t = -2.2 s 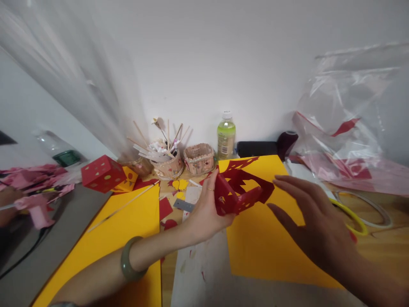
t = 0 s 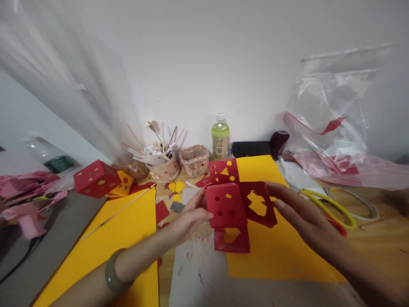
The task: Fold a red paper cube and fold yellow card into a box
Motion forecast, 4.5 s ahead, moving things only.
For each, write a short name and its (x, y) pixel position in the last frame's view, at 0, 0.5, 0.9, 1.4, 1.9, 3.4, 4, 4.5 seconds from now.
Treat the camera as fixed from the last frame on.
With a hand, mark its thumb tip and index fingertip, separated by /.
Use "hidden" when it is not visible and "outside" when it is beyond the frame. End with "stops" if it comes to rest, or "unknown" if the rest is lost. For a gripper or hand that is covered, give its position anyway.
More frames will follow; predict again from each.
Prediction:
red paper cube with cut-out shapes: (235, 206) (231, 223) (228, 222) (232, 224) (229, 219) (231, 224) stops
left hand: (213, 216)/(218, 188) (211, 206)/(218, 205) (209, 194)/(219, 197) (213, 198)/(226, 196) (215, 206)/(222, 196) (225, 212)/(227, 192) (235, 230)/(233, 196) (241, 241)/(235, 198)
right hand: (275, 201)/(261, 187) (256, 213)/(255, 207) (249, 207)/(247, 206) (246, 204)/(246, 213) (246, 214)/(244, 214) (244, 215)/(246, 225) (242, 214)/(248, 229) (241, 216)/(247, 231)

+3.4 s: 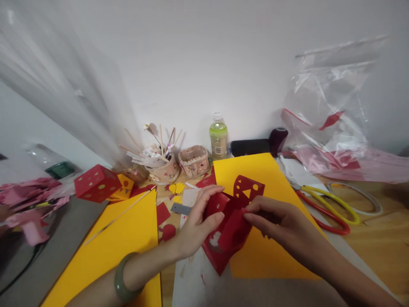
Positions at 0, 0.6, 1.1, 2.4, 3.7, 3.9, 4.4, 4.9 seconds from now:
red paper cube with cut-out shapes: (230, 223) (230, 224) (231, 224) (236, 176) (228, 187) (231, 186) (240, 200) (249, 207)
left hand: (224, 211)/(226, 191) (234, 229)/(232, 196) (241, 240)/(234, 197) (219, 196)/(208, 183) (226, 209)/(213, 218) (226, 206)/(213, 214) (235, 227)/(222, 186) (237, 239)/(219, 186)
right hand: (242, 214)/(245, 224) (241, 213)/(247, 228) (239, 215)/(246, 230) (246, 197)/(250, 205) (236, 211)/(238, 213) (241, 209)/(250, 215) (234, 219)/(236, 222) (288, 217)/(289, 183)

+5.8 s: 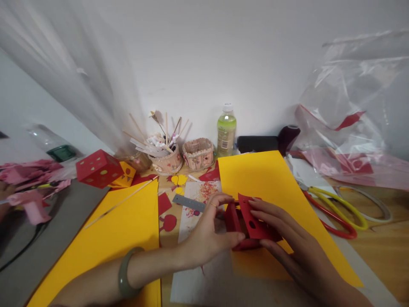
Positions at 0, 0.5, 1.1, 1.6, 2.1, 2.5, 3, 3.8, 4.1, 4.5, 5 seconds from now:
left hand: (248, 237)/(235, 204) (248, 242)/(239, 209) (242, 242)/(229, 193) (248, 252)/(237, 200) (244, 256)/(237, 202) (233, 218)/(232, 206) (241, 246)/(234, 203) (242, 248)/(235, 203) (247, 256)/(236, 200) (249, 254)/(248, 228) (248, 255)/(247, 244)
right hand: (260, 236)/(251, 214) (260, 235)/(247, 213) (263, 240)/(241, 225) (261, 241)/(240, 226) (260, 242)/(239, 227) (261, 242)/(238, 228) (260, 240)/(238, 226) (257, 245)/(238, 227) (259, 247)/(239, 228) (258, 248)/(257, 235) (278, 251)/(269, 250)

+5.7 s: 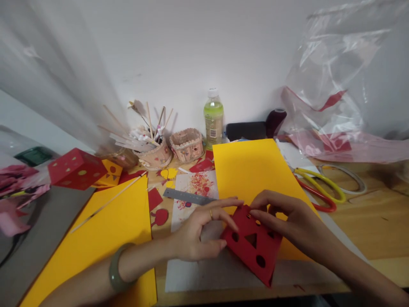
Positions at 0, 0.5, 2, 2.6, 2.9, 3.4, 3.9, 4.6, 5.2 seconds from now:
red paper cube with cut-out shapes: (252, 242) (253, 261) (258, 275) (251, 276) (247, 274) (262, 276) (258, 269) (233, 220) (243, 218)
left hand: (231, 243)/(240, 230) (242, 222)/(258, 224) (238, 219)/(251, 231) outside/(252, 215) outside/(259, 222) outside/(263, 232) outside/(259, 224) (213, 186)/(234, 197) (237, 240)/(236, 205)
right hand: (249, 210)/(250, 214) (246, 223)/(251, 233) (259, 233)/(252, 224) (257, 293)/(246, 255) (253, 293)/(242, 255) outside/(271, 240) outside/(264, 227) (251, 263)/(243, 181) (257, 206)/(241, 180)

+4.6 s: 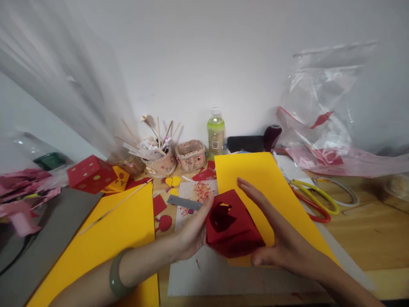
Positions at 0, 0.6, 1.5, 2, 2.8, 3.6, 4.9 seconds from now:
red paper cube with cut-out shapes: (233, 224) (241, 222) (237, 224) (232, 201) (225, 190) (225, 190) (228, 200)
left hand: (215, 192)/(234, 204) (235, 240)/(235, 209) (234, 231)/(227, 226) (213, 200)/(219, 192) (215, 199)/(214, 193) (212, 186)/(215, 188) (231, 230)/(217, 170)
right hand: (248, 263)/(241, 189) (254, 212)/(240, 188) (236, 220)/(232, 194) (284, 190)/(273, 182) (238, 199)/(241, 200) (236, 208)/(233, 195) (243, 180)/(226, 180)

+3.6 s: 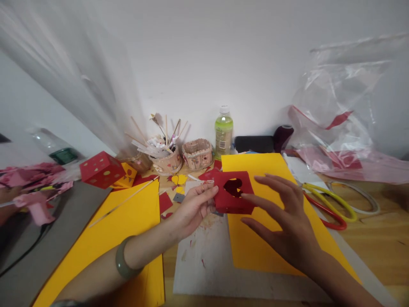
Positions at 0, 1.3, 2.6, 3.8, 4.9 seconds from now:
red paper cube with cut-out shapes: (233, 191) (236, 201) (234, 211) (234, 187) (233, 197)
left hand: (221, 187)/(223, 189) (240, 232)/(225, 171) (217, 181)/(223, 186) (228, 206)/(217, 172) (234, 218)/(224, 178)
right hand: (245, 210)/(243, 197) (253, 182)/(234, 181) (246, 200)/(239, 193) (264, 188)/(266, 192) (241, 215)/(230, 202)

